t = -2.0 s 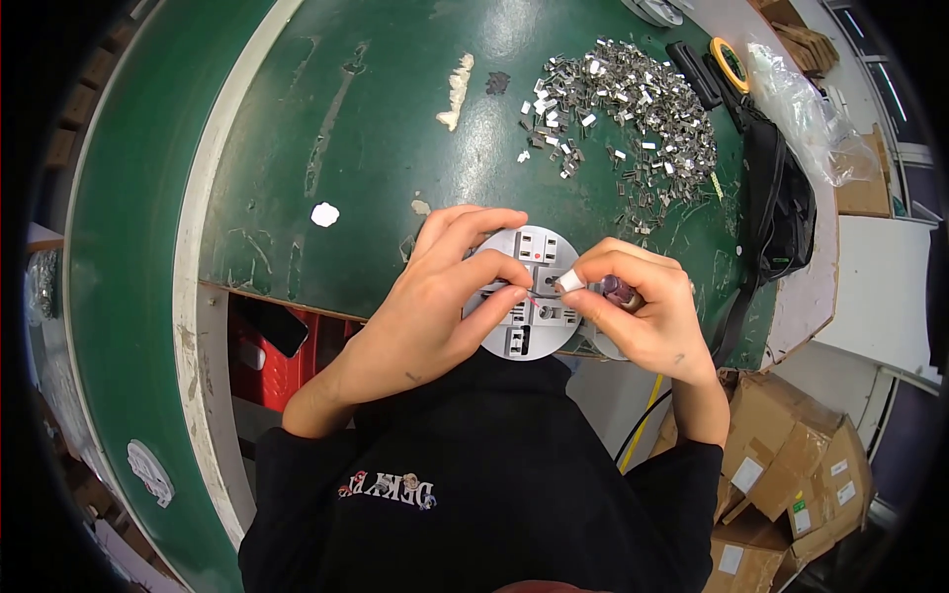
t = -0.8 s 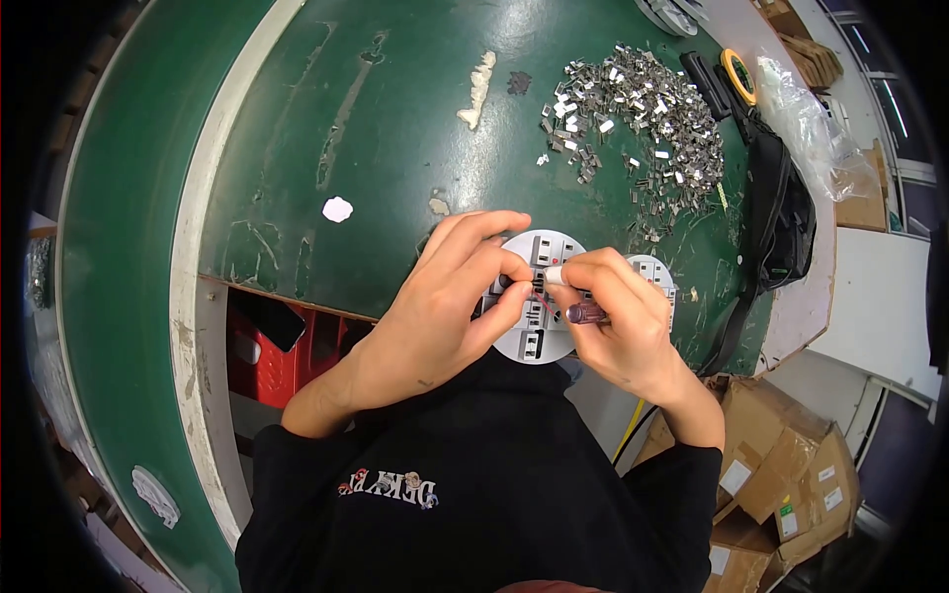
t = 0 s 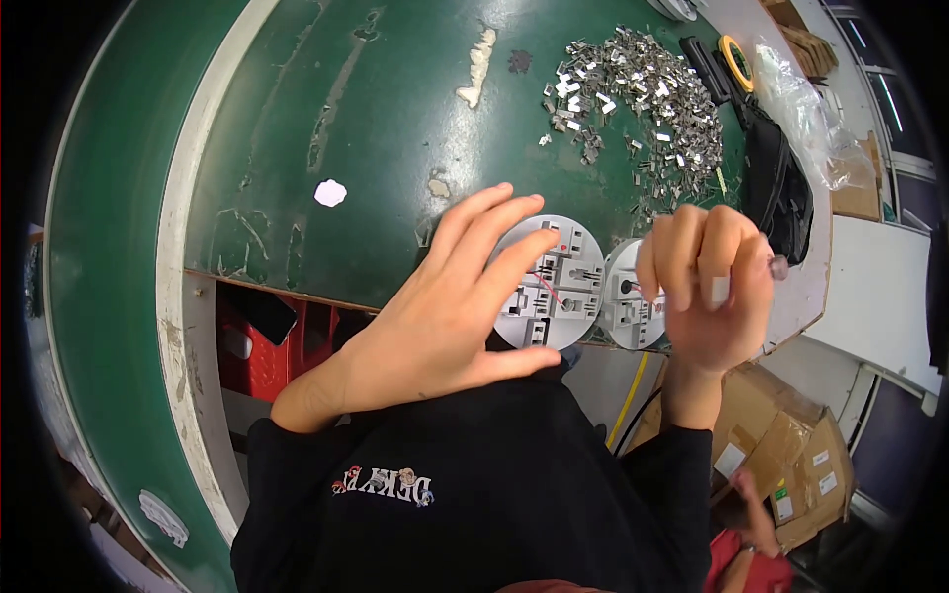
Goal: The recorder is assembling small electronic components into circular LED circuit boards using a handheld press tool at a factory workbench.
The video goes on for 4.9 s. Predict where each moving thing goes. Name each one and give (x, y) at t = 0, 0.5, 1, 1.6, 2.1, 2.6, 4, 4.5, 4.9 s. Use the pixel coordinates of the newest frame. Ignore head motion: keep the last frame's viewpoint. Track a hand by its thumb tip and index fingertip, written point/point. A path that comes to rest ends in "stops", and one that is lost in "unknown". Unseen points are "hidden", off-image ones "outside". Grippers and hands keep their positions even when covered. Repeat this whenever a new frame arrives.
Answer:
round grey plastic disc with red wire: (540, 282) (541, 283) (540, 282) (496, 227) (482, 217) stops
round grey plastic disc with red wire: (635, 295) (635, 295) (635, 295) (635, 295) (635, 295) (615, 304) hidden (598, 288) (598, 289)
purple-handled press tool: (776, 268) (715, 255) (791, 267) (629, 173) (603, 165) (614, 190) (665, 339) (648, 321) (633, 318)
small metal clip: hidden hidden hidden hidden hidden (577, 189) (621, 291) (604, 284) hidden
left hand: (540, 330)/(555, 245) (537, 350)/(546, 230) (529, 348)/(547, 229) (528, 305)/(546, 181) (623, 348)/(658, 281) (587, 357)/(630, 299) unknown
right hand: (692, 231)/(682, 287) (680, 194)/(649, 287) (730, 215)/(707, 271) (602, 174)/(608, 160) (600, 165)/(596, 144) (600, 198)/(596, 179) (626, 305)/(639, 298) (618, 290)/(623, 280) (611, 295)/(616, 288)

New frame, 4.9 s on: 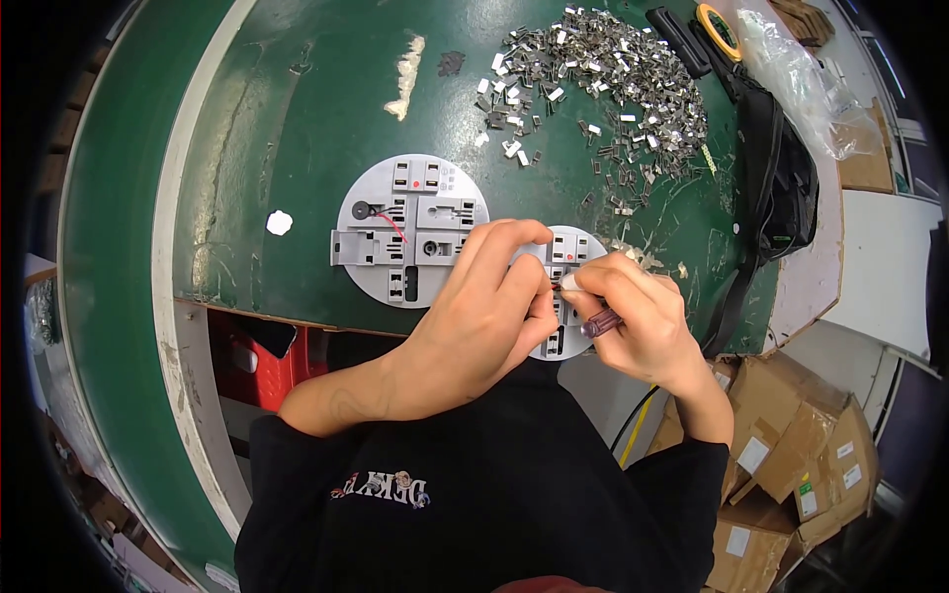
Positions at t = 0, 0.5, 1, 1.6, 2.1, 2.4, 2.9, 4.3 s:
round grey plastic disc with red wire: (412, 231) (412, 231) (412, 231) (412, 231) (412, 231) (412, 231) (412, 231) (523, 275)
round grey plastic disc with red wire: (559, 292) (555, 294) (556, 293) (556, 293) (555, 295) (553, 314) (108, 240) (120, 380)
purple-handled press tool: (602, 322) (591, 312) (579, 322) (720, 318) (714, 339) (767, 287) (630, 208) (652, 308)
left hand: (537, 302)/(545, 291) (540, 330)/(555, 269) (542, 356)/(546, 254) (544, 359)/(558, 248) (541, 359)/(559, 241) (528, 376)/(553, 248) (139, 225)/(92, 242) (522, 300)/(534, 282)
right hand: (579, 297)/(579, 290) (578, 304)/(575, 296) (574, 293)/(571, 297) (700, 254)/(659, 331) (669, 294)/(647, 344) (749, 231)/(716, 263) (600, 205)/(595, 190) (575, 303)/(577, 288)

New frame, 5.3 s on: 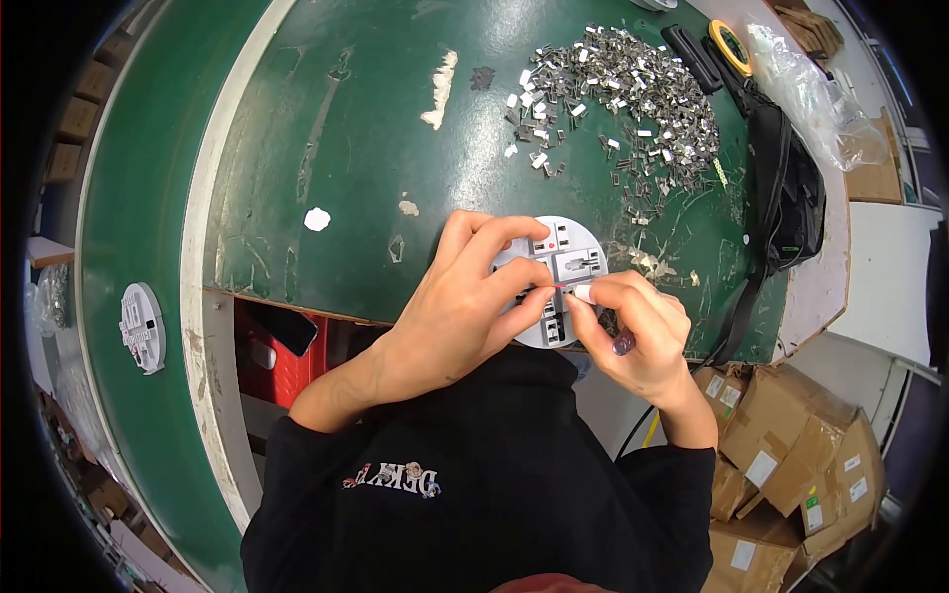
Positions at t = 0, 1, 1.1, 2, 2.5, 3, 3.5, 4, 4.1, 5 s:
round grey plastic disc with red wire: (549, 282) (541, 277) (541, 276) (543, 282) (544, 279) (518, 275) (146, 142) (152, 169) stops
round grey plastic disc with red wire: hidden hidden hidden hidden hidden outside outside outside outside (477, 118)
round grey plastic disc with red wire: hidden hidden hidden hidden hidden hidden outside outside outside (449, 129)
purple-handled press tool: (621, 338) (569, 301) (584, 287) (704, 290) (664, 325) (739, 234) (710, 226) (708, 227) (731, 244) (649, 187)
left hand: (534, 294)/(541, 285) (521, 281)/(527, 268) (518, 281)/(522, 267) (547, 335)/(549, 228) (545, 342)/(549, 222) (509, 336)/(520, 202) (202, 122)/(157, 130) outside outside (430, 199)/(467, 29)
right hand: (577, 300)/(589, 296) (572, 284)/(565, 273) (575, 286)/(566, 272) (654, 243)/(648, 310) (627, 278)/(612, 334) (706, 209)/(681, 225) (668, 217)/(656, 208) (658, 217)/(647, 207) (681, 225)/(672, 214) (620, 184)/(625, 179)

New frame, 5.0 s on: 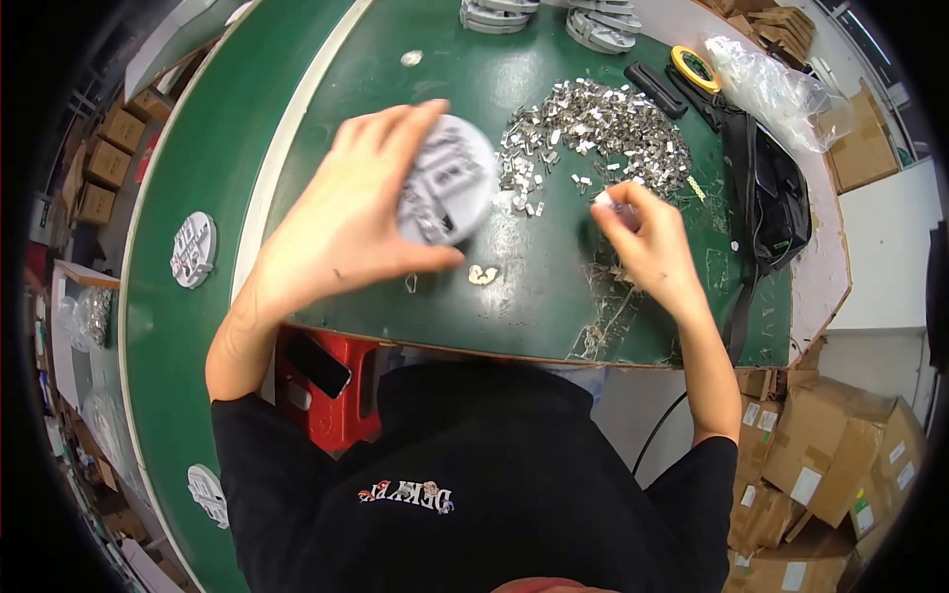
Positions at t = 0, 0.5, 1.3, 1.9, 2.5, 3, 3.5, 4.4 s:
round grey plastic disc with red wire: (437, 178) (528, 299) (525, 293) (522, 291) (517, 288) (514, 287) (514, 291) (519, 294)
round grey plastic disc with red wire: (440, 190) (403, 190) stops
purple-handled press tool: (626, 213) (664, 275) (628, 280) (618, 271) (604, 285) (577, 320) (606, 273) (668, 199)
small metal clip: hidden (598, 278) (561, 289) (553, 285) (544, 286) hidden hidden hidden
left hand: (431, 249)/(439, 106) (523, 369)/(539, 265) (528, 302)/(540, 293) (527, 300)/(539, 291) (519, 303)/(523, 294) (512, 303)/(515, 290) (523, 326)/(520, 275) (539, 362)/(524, 252)
right hand: (599, 216)/(603, 210) (608, 277)/(604, 265) (574, 295)/(570, 287) (565, 291)/(563, 282) (561, 292)/(561, 286) (554, 293)/(550, 289) (565, 276)/(581, 291) (604, 198)/(607, 219)

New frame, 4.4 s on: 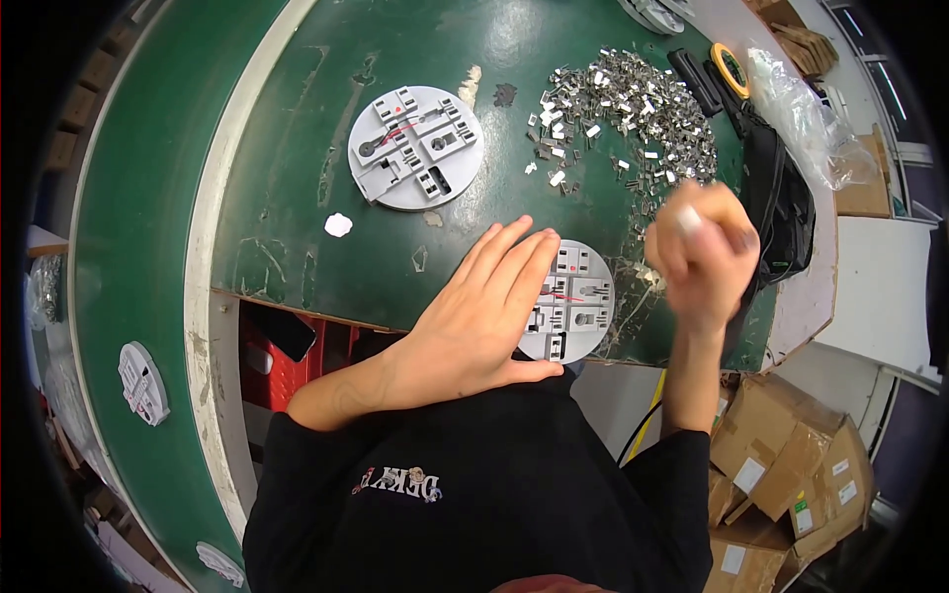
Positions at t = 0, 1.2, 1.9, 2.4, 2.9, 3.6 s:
purple-handled press tool: (738, 240) (671, 311) (651, 324) (637, 332) (608, 330) (596, 326)
small metal clip: hidden (608, 289) (592, 297) (581, 302) hidden hidden
left hand: (552, 361)/(556, 244) (552, 304)/(567, 291) (551, 309)/(559, 299) (549, 310)/(564, 302) (535, 314)/(545, 302) (532, 308)/(539, 298)
right hand: (671, 215)/(669, 239) (608, 306)/(615, 294) unknown

